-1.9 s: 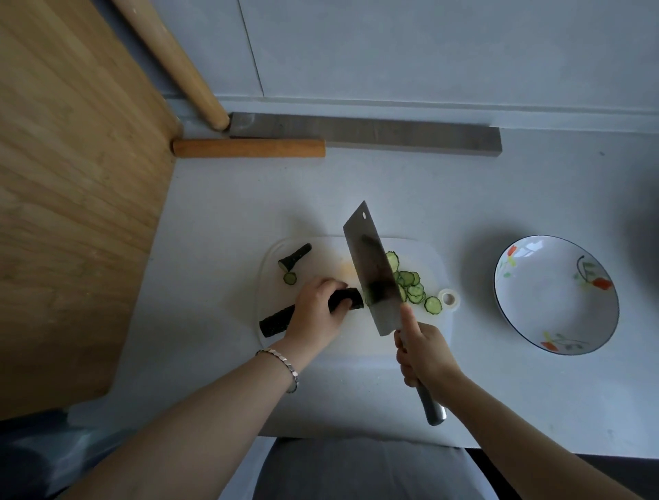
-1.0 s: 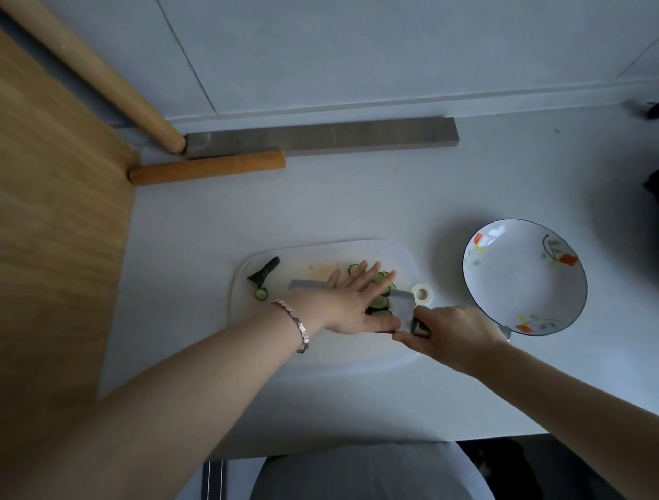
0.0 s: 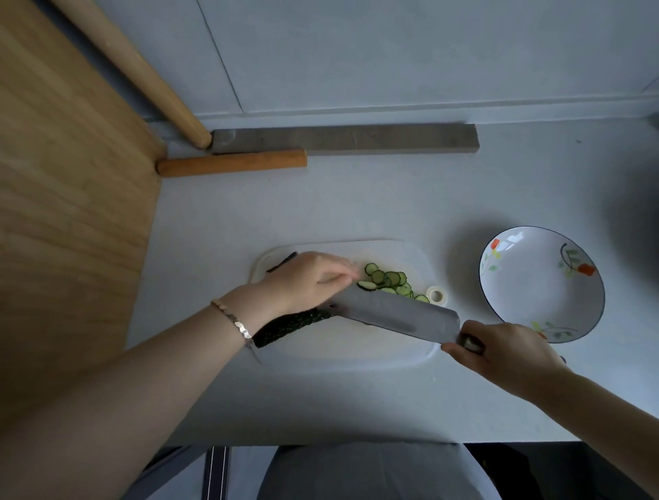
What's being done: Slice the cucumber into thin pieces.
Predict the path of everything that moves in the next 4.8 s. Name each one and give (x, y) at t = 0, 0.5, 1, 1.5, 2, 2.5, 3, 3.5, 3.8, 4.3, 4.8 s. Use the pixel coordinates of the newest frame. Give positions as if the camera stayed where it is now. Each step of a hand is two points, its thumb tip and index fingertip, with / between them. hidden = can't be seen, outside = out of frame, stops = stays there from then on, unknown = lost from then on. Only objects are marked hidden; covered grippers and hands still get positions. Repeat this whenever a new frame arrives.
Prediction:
steel cleaver: (404, 314) (414, 321) (371, 285) (361, 288) (350, 283) (341, 287) (346, 276) (343, 289) (351, 277) (346, 294) (347, 278)
dark green cucumber: (299, 321) (299, 321) (295, 319) (289, 320) (288, 320) (285, 321) (287, 320) (286, 320) (287, 321) (283, 321) (293, 319)
left hand: (350, 274)/(358, 272) (378, 259)/(381, 248) (333, 317)/(331, 290) (330, 315)/(327, 301) (330, 315)/(328, 304) (331, 317)/(330, 306) (330, 315)/(329, 304) (331, 316)/(329, 306) (330, 315)/(327, 302) (330, 315)/(328, 305) (338, 316)/(338, 304)
right hand: (440, 337)/(463, 336) (452, 346)/(482, 349) (393, 306)/(403, 350) (380, 309)/(387, 351) (371, 301)/(383, 345) (358, 308)/(372, 348) (368, 295)/(380, 338) (361, 316)/(373, 355) (373, 302)/(384, 344) (365, 314)/(378, 354) (370, 301)/(382, 345)

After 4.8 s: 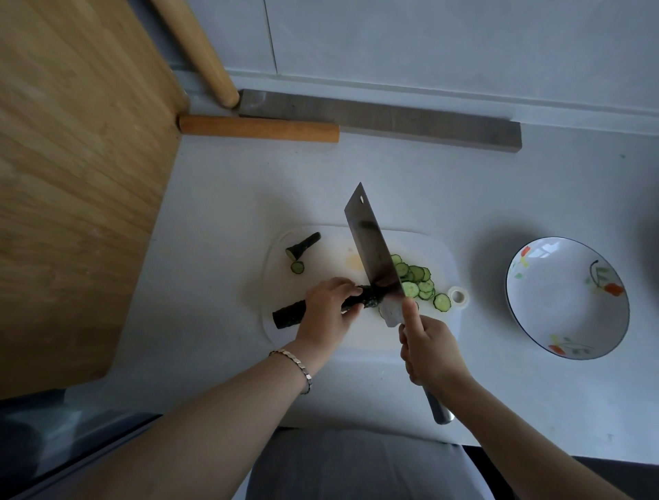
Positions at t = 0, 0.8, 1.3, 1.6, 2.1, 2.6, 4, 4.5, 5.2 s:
steel cleaver: (379, 268) (378, 276) (378, 270) (369, 275) (377, 267) (370, 273) (384, 272) (367, 278) (377, 268)
left hand: (359, 305)/(360, 293) (354, 303)/(357, 289) (355, 304)/(355, 291) (355, 306)/(356, 292) (354, 305)/(352, 292) (351, 305)/(353, 291) (350, 301)/(346, 287) (351, 305)/(349, 294) (355, 301)/(353, 289)
right hand: (402, 296)/(408, 341) (397, 301)/(400, 343) (399, 296)/(405, 340) (384, 303)/(393, 343) (399, 292)/(404, 337) (388, 298)/(393, 341) (405, 300)/(410, 347) (385, 302)/(393, 347) (400, 295)/(404, 340)

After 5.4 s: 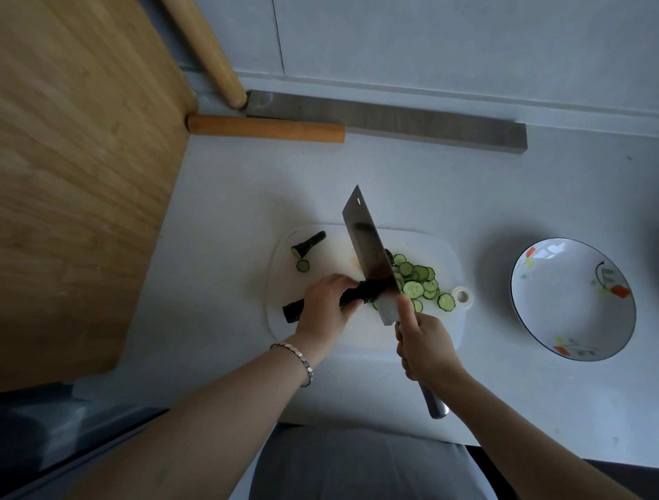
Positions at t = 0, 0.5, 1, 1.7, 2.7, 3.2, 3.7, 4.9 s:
steel cleaver: (377, 268) (384, 268) (377, 268) (391, 267) (374, 268) (380, 277) (388, 272) (384, 271)
right hand: (396, 293)/(401, 337) (404, 295)/(406, 339) (398, 294)/(404, 338) (413, 293)/(418, 339) (395, 296)/(398, 342) (400, 300)/(405, 344) (411, 298)/(413, 343) (406, 297)/(410, 343)

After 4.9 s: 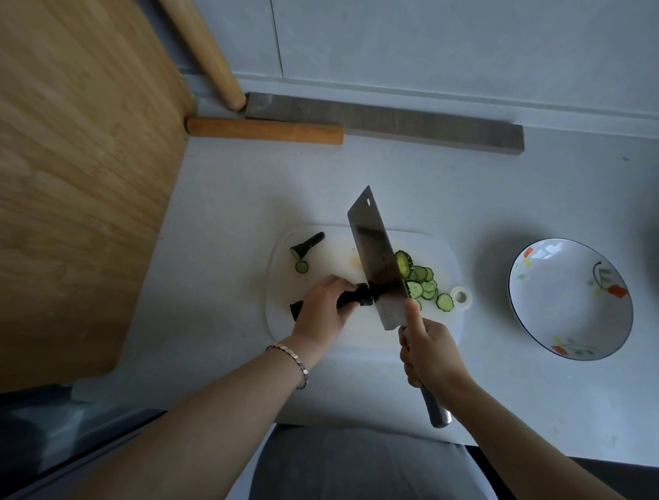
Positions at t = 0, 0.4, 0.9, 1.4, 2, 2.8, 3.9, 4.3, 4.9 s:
steel cleaver: (383, 271) (371, 277) (394, 275) (422, 306) (414, 324) (407, 284) (362, 282) (380, 275) (369, 268)
dark green cucumber: (331, 301) (330, 303) (341, 298) hidden hidden (333, 299) (299, 307) (322, 302) (321, 302)
left hand: (355, 301)/(353, 288) (356, 303)/(355, 292) (351, 267)/(347, 255) (420, 327)/(427, 279) (419, 271)/(425, 249) (341, 311)/(334, 280) (315, 302)/(321, 282) (340, 299)/(343, 276) (340, 302)/(343, 288)
right hand: (405, 297)/(409, 343) (391, 301)/(397, 344) (421, 304)/(430, 349) (412, 331)/(445, 328) (455, 336)/(481, 346) (438, 306)/(455, 350) (383, 301)/(393, 346) (402, 301)/(405, 343) (392, 294)/(399, 340)

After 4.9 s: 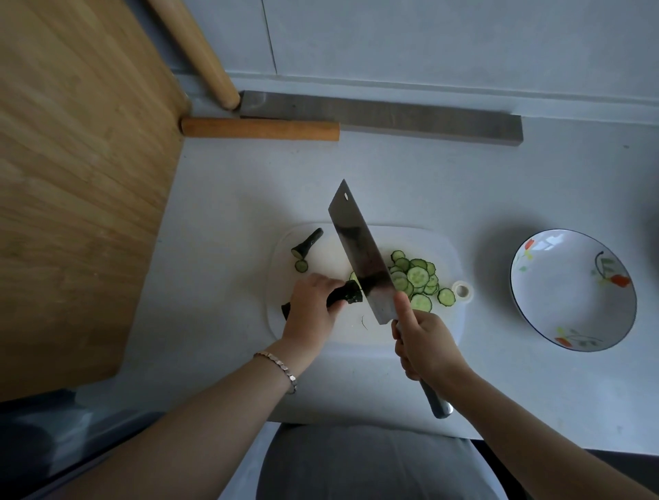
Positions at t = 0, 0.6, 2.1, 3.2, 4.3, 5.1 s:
steel cleaver: (369, 265) (358, 273) (366, 271) (375, 261) (382, 260) (378, 266)
dark green cucumber: (321, 300) (321, 301) (327, 296) (328, 294) (335, 291) (334, 292)
left hand: (340, 300)/(343, 286) (344, 302)/(345, 288) (351, 293)/(348, 285) stops
right hand: (392, 290)/(400, 336) (374, 295)/(383, 337) (387, 296)/(390, 339) (397, 285)/(401, 329) (403, 285)/(412, 329) (398, 291)/(402, 334)

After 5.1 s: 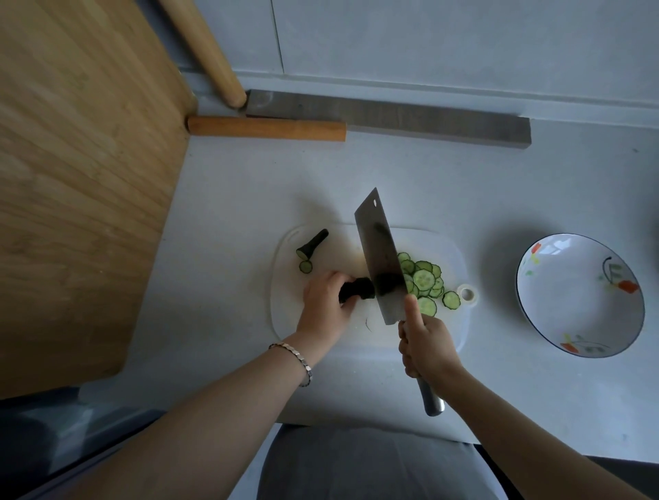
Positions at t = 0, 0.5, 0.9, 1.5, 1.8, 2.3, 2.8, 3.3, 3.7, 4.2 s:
steel cleaver: (384, 268) (377, 266) (375, 266) (380, 266) (374, 267) (381, 271) (406, 298) (398, 318) (410, 301) (394, 269)
left hand: (356, 295)/(354, 284) (355, 295)/(353, 286) (355, 293)/(354, 285) (354, 294)/(353, 285) (354, 294)/(352, 285) (356, 295)/(353, 286) (415, 313)/(417, 265) (423, 287)/(415, 250) (381, 205)/(381, 208) (355, 296)/(356, 279)
right hand: (404, 294)/(408, 337) (400, 293)/(406, 338) (394, 290)/(398, 332) (403, 294)/(408, 341) (397, 295)/(406, 340) (401, 294)/(407, 338) (410, 318)/(447, 329) (422, 338)/(456, 337) (444, 327)/(472, 337) (415, 291)/(425, 339)

